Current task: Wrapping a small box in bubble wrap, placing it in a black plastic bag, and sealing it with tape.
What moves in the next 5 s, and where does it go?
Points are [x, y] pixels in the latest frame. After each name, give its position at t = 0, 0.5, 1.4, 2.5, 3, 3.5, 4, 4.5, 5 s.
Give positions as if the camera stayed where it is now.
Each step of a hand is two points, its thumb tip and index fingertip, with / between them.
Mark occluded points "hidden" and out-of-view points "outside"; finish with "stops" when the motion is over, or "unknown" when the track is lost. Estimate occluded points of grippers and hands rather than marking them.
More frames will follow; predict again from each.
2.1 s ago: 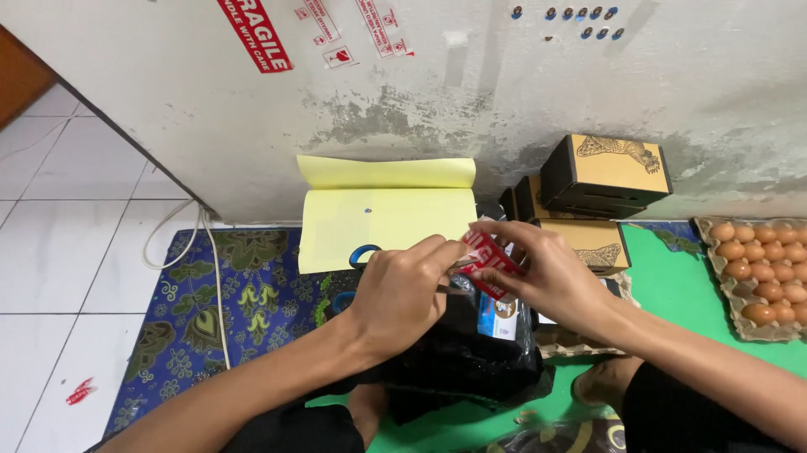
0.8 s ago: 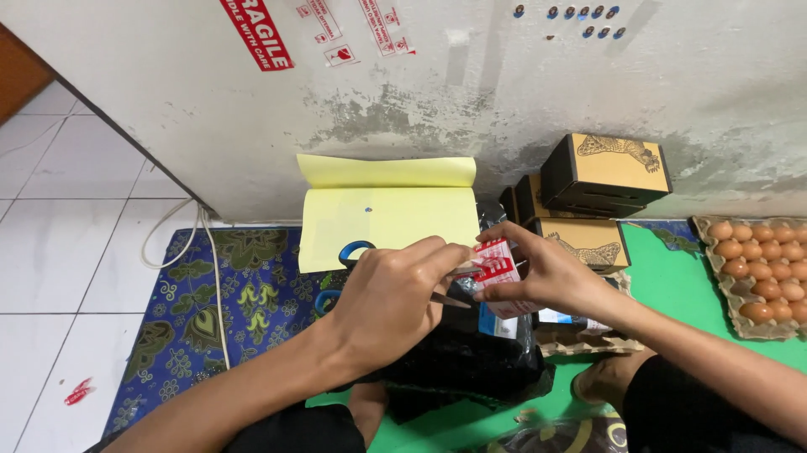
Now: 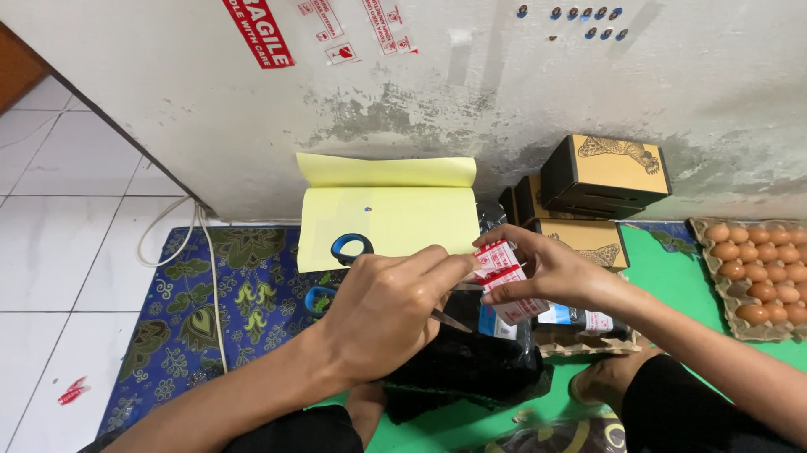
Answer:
blue-handled scissors: [378, 281] [377, 280] [382, 190] [394, 144] [365, 173] [368, 394] [357, 375] [357, 338] [347, 409]
roll of red and white fragile tape: [508, 282] [508, 280] [468, 226] [452, 226] [449, 211] [454, 215] [453, 219] [464, 221] [460, 222]
red FRAGILE tape strip: hidden hidden hidden [462, 197] [462, 183] [466, 177] [468, 184] [479, 185] [477, 192]
left hand: [434, 287]/[467, 266] [430, 290]/[468, 263] [451, 191]/[466, 183] [470, 170]/[460, 168] [461, 142]/[470, 139] [416, 389]/[394, 413] [403, 372]/[363, 394] [388, 343]/[360, 362] [322, 416]/[365, 431]
right hand: [493, 304]/[481, 254] [491, 299]/[480, 247] [458, 231]/[469, 202] [465, 184]/[464, 170] [468, 162]/[460, 164] [472, 165]/[468, 163] [476, 170]/[469, 167] [490, 169]/[475, 164] [486, 177]/[473, 177]

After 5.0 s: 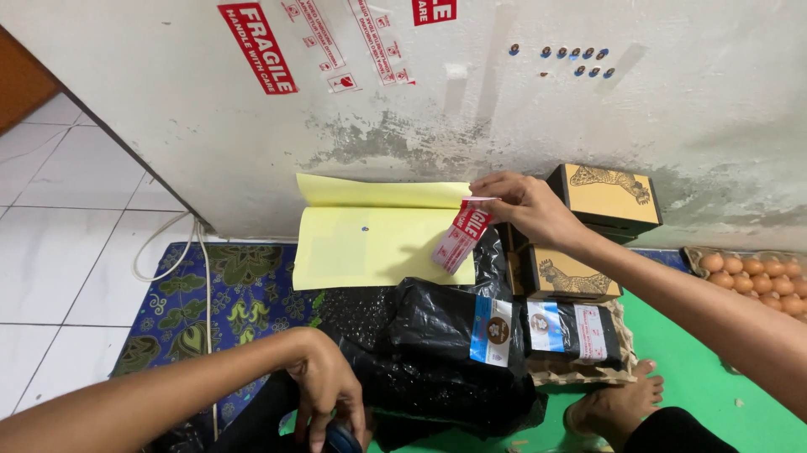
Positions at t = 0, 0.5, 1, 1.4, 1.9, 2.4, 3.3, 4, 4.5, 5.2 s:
blue-handled scissors: [337, 434] [403, 360] [393, 261] [399, 230] [402, 248] [419, 245] stops
roll of red and white fragile tape: [455, 248] [459, 249] [461, 249] [460, 252] [459, 253] [459, 263] stops
left hand: [311, 441]/outside [390, 340]/[403, 355] [374, 271]/[391, 245] [373, 246]/[388, 228] [376, 266]/[397, 243] [391, 262]/[410, 239] [390, 250]/[412, 239] [402, 240]/[408, 240] stops

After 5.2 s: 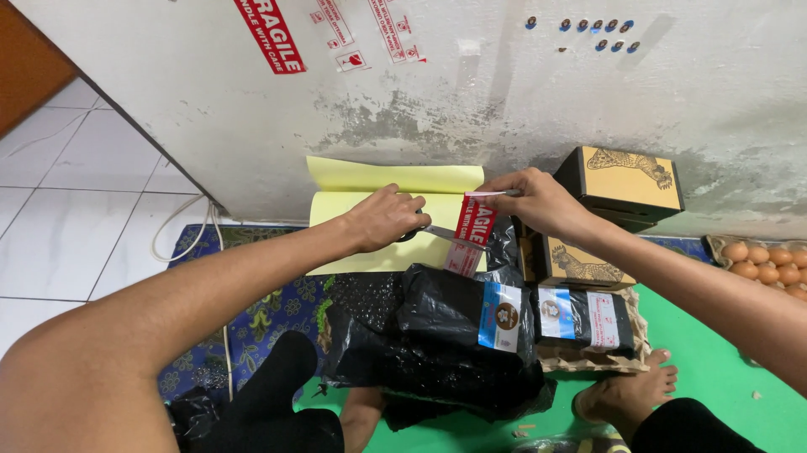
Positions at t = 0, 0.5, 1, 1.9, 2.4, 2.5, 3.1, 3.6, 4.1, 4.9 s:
blue-handled scissors: [432, 230] [433, 231] [431, 232] [431, 231] [439, 233] [442, 233] [434, 237] [420, 230] [399, 245] [385, 252]
red FRAGILE tape strip: [477, 218] [477, 218] [477, 219] [476, 214] [478, 212] [480, 213] [480, 207] [495, 185] [483, 201] [481, 197]
left hand: [414, 222]/[415, 223] [412, 220]/[417, 223] [409, 220]/[414, 226] [413, 223]/[414, 227] [418, 229]/[425, 226] [418, 232]/[427, 229] [409, 245]/[423, 235] [413, 251]/[415, 224] [385, 240]/[390, 237] [456, 250]/[450, 253]
right hand: [489, 198]/[475, 198] [487, 199]/[474, 198] [489, 200]/[474, 198] [492, 199]/[475, 196] [489, 197]/[476, 193] [490, 197]/[475, 194] [491, 190]/[476, 190] [510, 173]/[497, 164] [499, 182]/[484, 179] [496, 172]/[483, 176]

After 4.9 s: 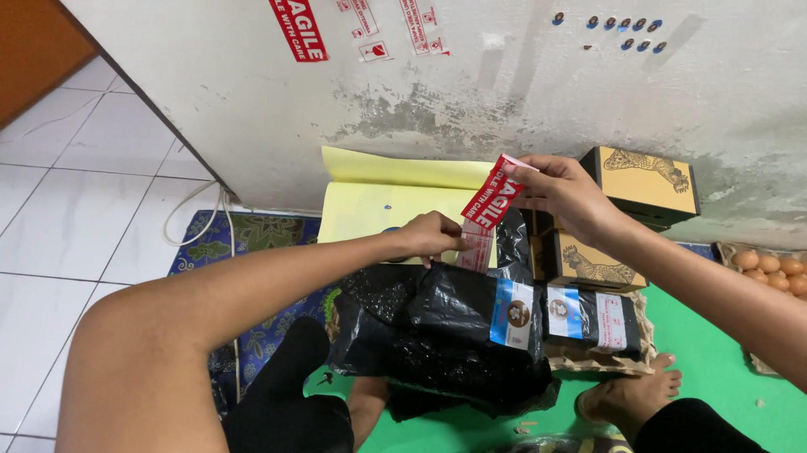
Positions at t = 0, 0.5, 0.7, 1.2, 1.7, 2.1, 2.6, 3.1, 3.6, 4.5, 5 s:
roll of red and white fragile tape: [474, 249] [440, 205] [423, 216] [416, 214] stops
red FRAGILE tape strip: [496, 193] [500, 195] [495, 209] [480, 235] [471, 253] [457, 281] [455, 289] [456, 290] [457, 291] [452, 295] [452, 296]
left hand: [467, 246]/[460, 249] [437, 225]/[432, 223] [428, 238]/[419, 238] [457, 270]/[455, 281] [453, 285]/[453, 298] [444, 315]/[444, 328] [446, 317]/[443, 337] [444, 323]/[441, 339] [446, 323]/[444, 341] [442, 325]/[438, 342] [441, 326]/[437, 345]
right hand: [512, 168]/[499, 173] [517, 170]/[505, 174] [513, 182]/[499, 189] [496, 199]/[482, 212] [484, 218]/[482, 223] [462, 248]/[463, 245] [458, 257]/[461, 252] [466, 252]/[466, 248] [462, 253]/[460, 251] [460, 258]/[458, 256] [459, 259]/[457, 259]

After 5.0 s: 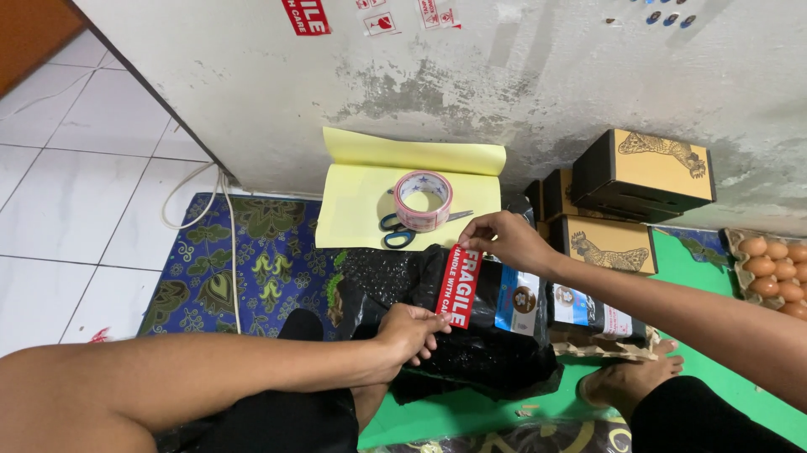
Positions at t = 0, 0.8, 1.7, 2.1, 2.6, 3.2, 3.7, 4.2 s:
left hand: [448, 317]/[444, 336] [447, 314]/[446, 333] [446, 315]/[444, 335] [445, 316]/[443, 335] [445, 315]/[444, 335] [437, 326]/[440, 339] [438, 341]/[444, 334] [439, 338]/[453, 331]

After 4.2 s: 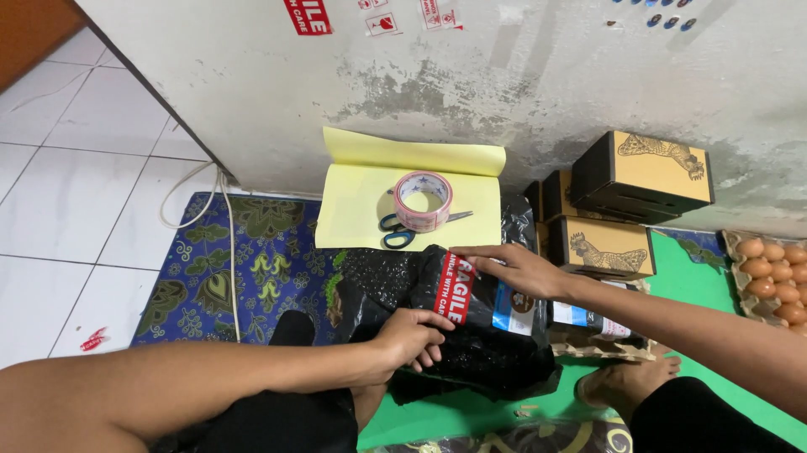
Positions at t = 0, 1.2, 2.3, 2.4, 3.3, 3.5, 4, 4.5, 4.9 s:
red FRAGILE tape strip: [455, 287] [457, 289] [528, 268] [524, 271] [504, 289] [497, 297] [465, 256] [541, 254] [618, 349]
black plastic-wrapped package with blue label: [478, 294] [478, 295] [511, 261] [507, 265] [509, 282] [502, 290] [491, 250] [568, 251] [647, 335]
left hand: [437, 338]/[451, 332] [441, 377]/[444, 382] [423, 229]/[428, 206] [431, 234]/[441, 222] [469, 307]/[447, 239] [462, 307]/[455, 251] [440, 263]/[436, 248] [432, 274]/[424, 255] [425, 289]/[435, 276]
right hand: [476, 261]/[454, 252] [488, 342]/[465, 252] [528, 348]/[540, 214] [526, 338]/[551, 213] [532, 330]/[523, 263] [533, 340]/[517, 266] [591, 242]/[586, 198] [644, 242]/[619, 237] [695, 307]/[705, 283]

